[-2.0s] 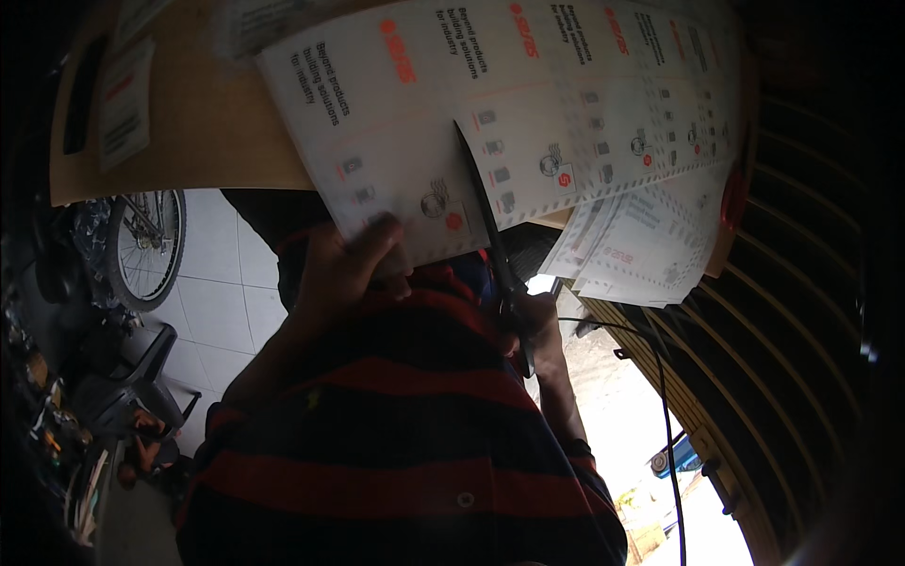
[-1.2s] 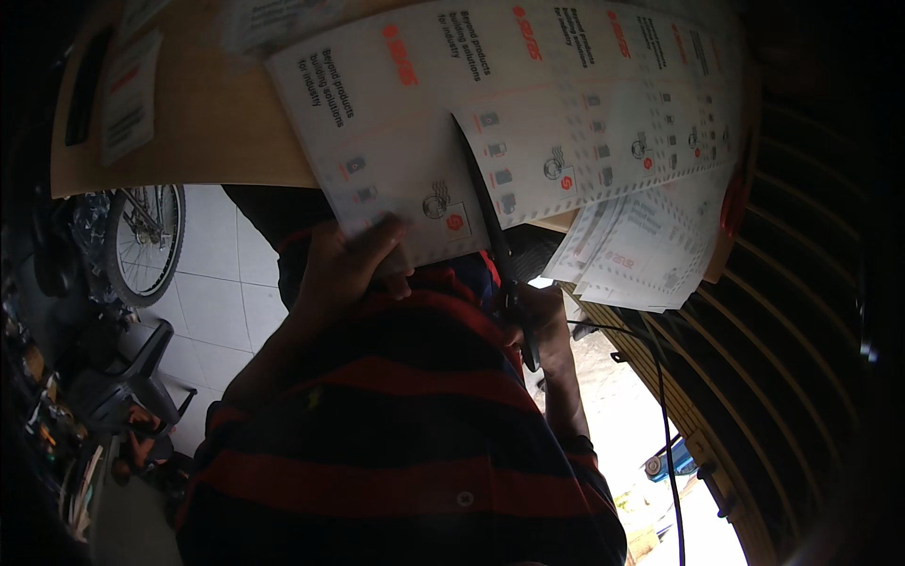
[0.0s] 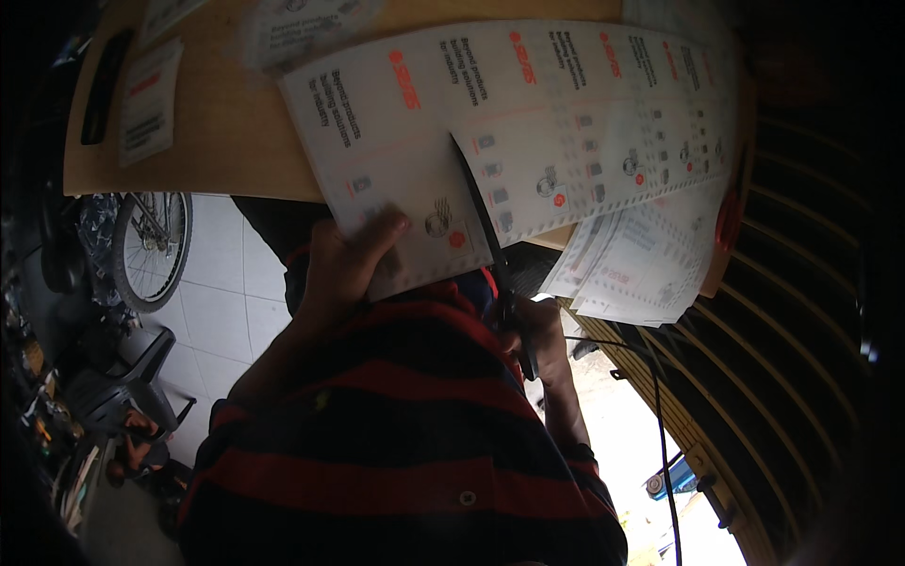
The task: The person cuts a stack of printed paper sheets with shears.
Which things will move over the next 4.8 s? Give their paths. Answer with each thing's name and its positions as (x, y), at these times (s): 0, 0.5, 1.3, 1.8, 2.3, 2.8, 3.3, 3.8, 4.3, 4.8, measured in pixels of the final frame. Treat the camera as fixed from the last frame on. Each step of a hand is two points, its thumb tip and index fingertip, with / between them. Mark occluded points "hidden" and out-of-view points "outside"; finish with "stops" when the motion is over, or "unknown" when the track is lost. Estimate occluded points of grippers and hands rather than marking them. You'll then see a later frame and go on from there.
large black shears: (499, 260) (498, 258) (491, 250) (487, 244) (482, 237) (476, 230) (475, 225) (473, 221) (470, 216) (463, 206)
left hand: (397, 221)/(403, 220) (398, 223)/(401, 232) (396, 230)/(397, 242) (395, 232)/(394, 242) (391, 232)/(390, 245) (391, 233)/(391, 243) (391, 236)/(389, 243) stops
right hand: (490, 349)/(510, 330) (484, 344)/(501, 323) (488, 334)/(489, 308) (481, 329)/(488, 304) (470, 316)/(483, 303) (467, 311)/(482, 299) (466, 307)/(481, 298) (463, 305)/(490, 302) (468, 296)/(487, 296) (459, 281)/(479, 285)

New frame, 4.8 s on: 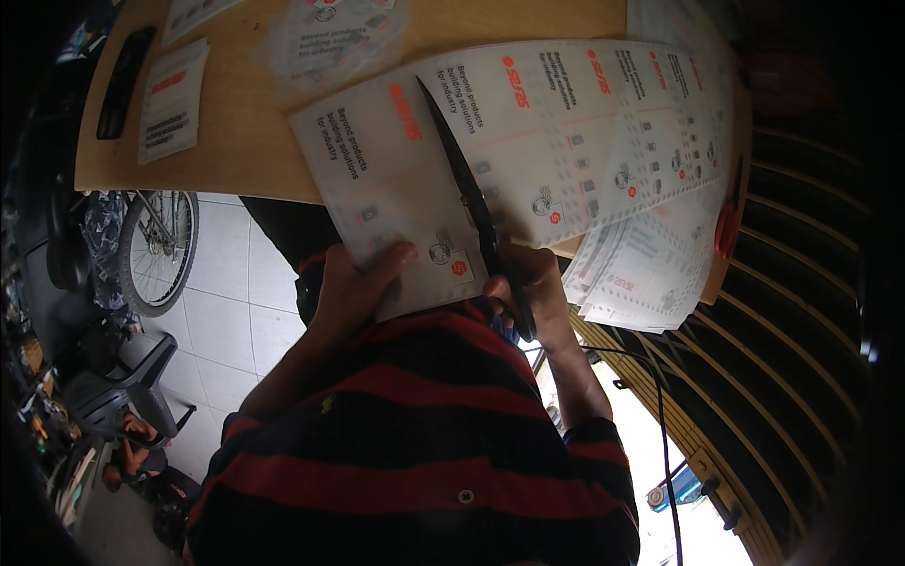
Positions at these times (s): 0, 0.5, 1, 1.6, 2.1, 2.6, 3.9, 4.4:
large black shears: (481, 215) (480, 213) (476, 209) (470, 209) (545, 245) (548, 285) (537, 275) (533, 268)
long printed translucent sheet: (549, 147) (558, 148) (571, 144) (600, 141) stops
printed paper piece with stamp graphic: hidden hidden hidden (387, 235) (375, 165) (470, 131) (486, 127) (486, 135)
left hand: (405, 249)/(407, 250) (409, 254)/(408, 252) (408, 257)/(407, 249) (387, 272)/(381, 263) (337, 204)/(338, 173) (449, 128)/(439, 103) (501, 89)/(496, 81) (505, 100)/(501, 92)
right hand: (479, 286)/(494, 291) (477, 284)/(488, 282) (465, 277)/(485, 278) (469, 276)/(480, 268) (573, 348)/(518, 312) (550, 371)/(525, 328) (530, 353)/(517, 317) (530, 340)/(514, 316)

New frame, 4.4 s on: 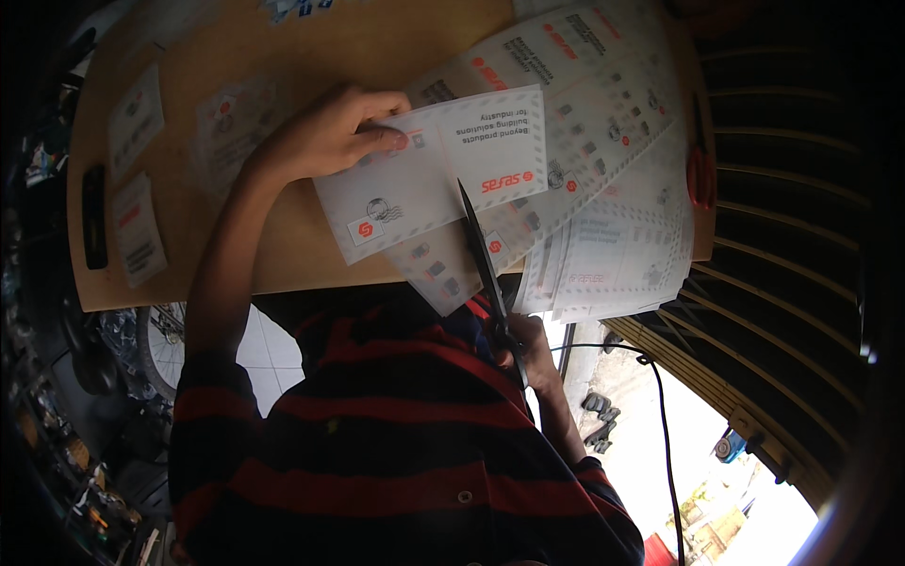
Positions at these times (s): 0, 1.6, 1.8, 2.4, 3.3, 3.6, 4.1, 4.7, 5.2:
printed paper piece with stamp graphic: (399, 184) (406, 198) (406, 207) (402, 213) (402, 221) (401, 223) (400, 230) (405, 240) (405, 248)
left hand: (404, 143)/(401, 136) (415, 161)/(409, 149) (418, 163)/(417, 156) (417, 170)/(420, 158) (417, 184)/(418, 171) (418, 185)/(419, 173) (423, 189)/(422, 178) (422, 203)/(425, 184) (427, 211)/(423, 200)
right hand: (499, 363)/(492, 337) (482, 369)/(483, 337) (482, 373)/(482, 338) (484, 370)/(483, 336) (479, 366)/(479, 334) (477, 362)/(482, 329) (480, 364)/(483, 329) (482, 364)/(484, 327) (483, 376)/(482, 325)

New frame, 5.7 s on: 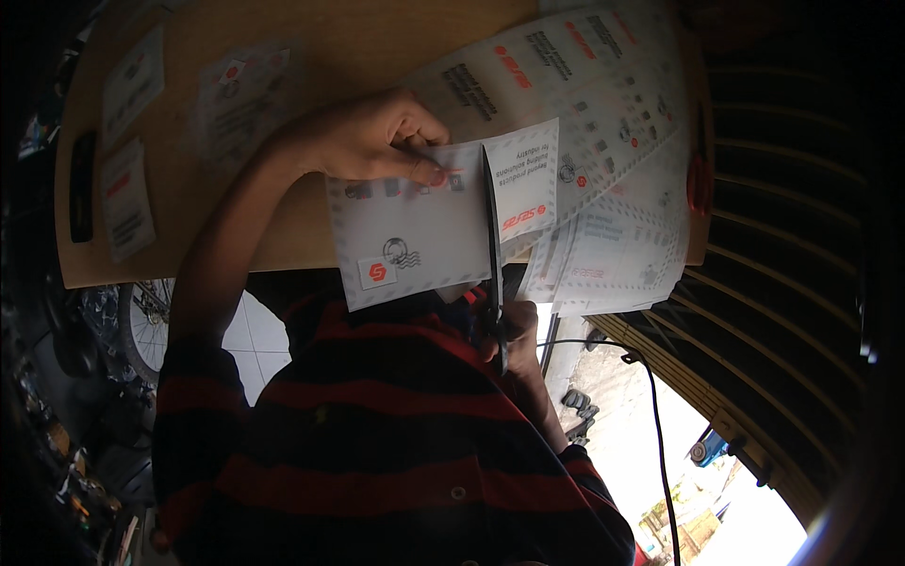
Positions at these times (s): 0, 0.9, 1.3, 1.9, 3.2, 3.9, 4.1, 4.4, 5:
large black shears: (496, 266) (488, 267) (564, 279) (550, 279) (556, 276) (564, 269) (562, 268) (557, 270) (546, 310)
long printed translucent sheet: (568, 110) (568, 110) (568, 110) (568, 110) (568, 110) (568, 110) (568, 110) (568, 110) (539, 134)
printed paper piece with stamp graphic: (413, 228) (402, 182) (491, 211) (508, 196) (526, 191) (360, 87) outside (240, 80) (252, 99)
printed paper piece with logo and slogan: (523, 181) (522, 199) hidden hidden hidden (394, 31) outside outside outside
left hand: (439, 191)/(434, 180) (422, 146)/(413, 144) (511, 181)/(510, 136) (495, 261)/(540, 218) (519, 233)/(547, 211) (324, 20)/outside (174, 14)/outside (282, 124)/(285, 88) (465, 277)/(490, 249)
right hand: (483, 358)/(474, 314) (478, 354)/(479, 323) (536, 358)/(525, 329) (525, 344)/(517, 324) (529, 326)/(522, 323) (543, 321)/(528, 315) (542, 320)/(525, 314) (544, 337)/(525, 319) (557, 391)/(524, 359)

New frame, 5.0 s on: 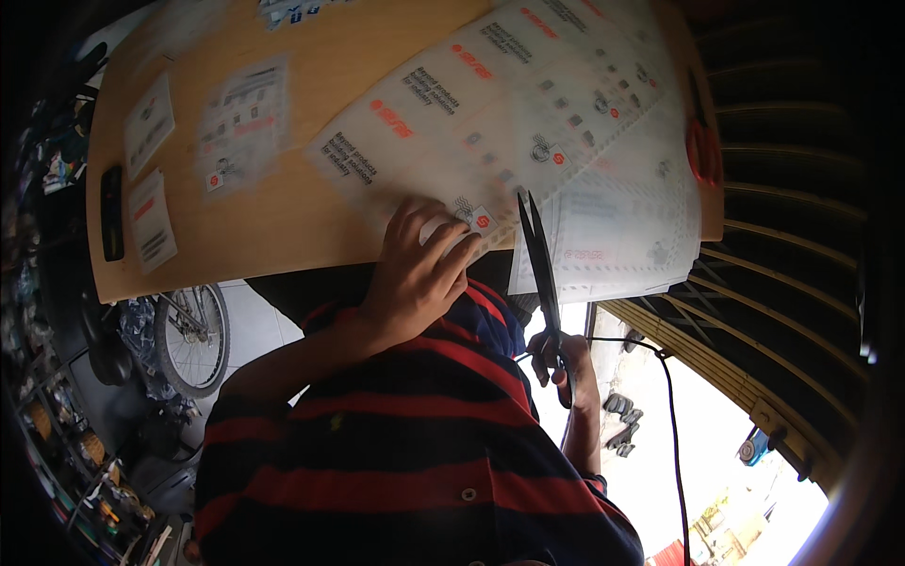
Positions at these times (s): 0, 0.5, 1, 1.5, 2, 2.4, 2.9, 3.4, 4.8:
large black shears: (549, 300) (602, 271) (540, 170) (550, 236) (543, 323) (551, 329) (526, 335) (509, 331) (500, 317)
long printed translucent sheet: (509, 120) (482, 130) (492, 133) (490, 134) (485, 140) (481, 148) (459, 140) (464, 146) (471, 145)
left hand: (458, 271)/(475, 239) (402, 274)/(412, 256) (389, 261)/(407, 262) (387, 261)/(409, 275) (391, 276)/(407, 288) (413, 296)/(418, 301) (357, 271)/(372, 286) (361, 271)/(380, 291) (426, 280)/(439, 287)
right hand: (561, 382)/(534, 354) (584, 337)/(570, 316) (525, 278)/(523, 241) (553, 331)/(531, 291) (566, 406)/(547, 376) (569, 396)/(549, 375) (543, 415)/(524, 377) (532, 415)/(517, 371) (502, 394)/(518, 373)

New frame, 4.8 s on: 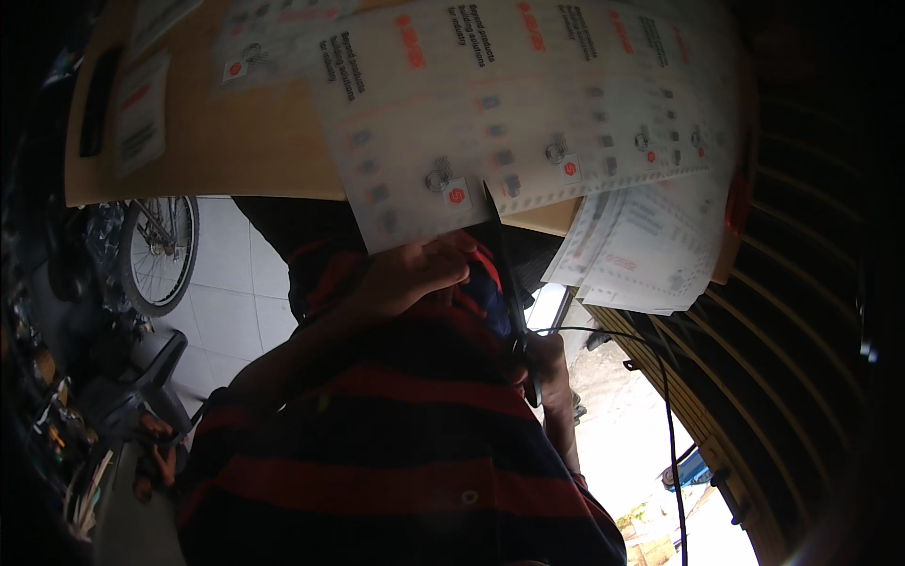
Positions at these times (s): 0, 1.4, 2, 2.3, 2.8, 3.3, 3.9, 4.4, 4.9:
large black shears: (512, 297) (509, 290) (508, 285) (507, 285) (506, 283) (506, 279) (501, 269) (497, 262) (494, 257)
left hand: (459, 243)/(465, 253) (469, 222)/(474, 248) (470, 221)/(477, 252) (468, 223)/(478, 253) (470, 227)/(467, 264) (473, 230)/(469, 266) (471, 233)/(466, 275) (468, 235)/(466, 278) (468, 242)/(480, 270)
right hand: (500, 378)/(515, 357) (501, 381)/(518, 355) (496, 375)/(513, 349) (492, 373)/(516, 351) (495, 370)/(513, 348) (494, 367)/(507, 339) (484, 357)/(503, 338) (489, 348)/(495, 324) (487, 341)/(491, 321)

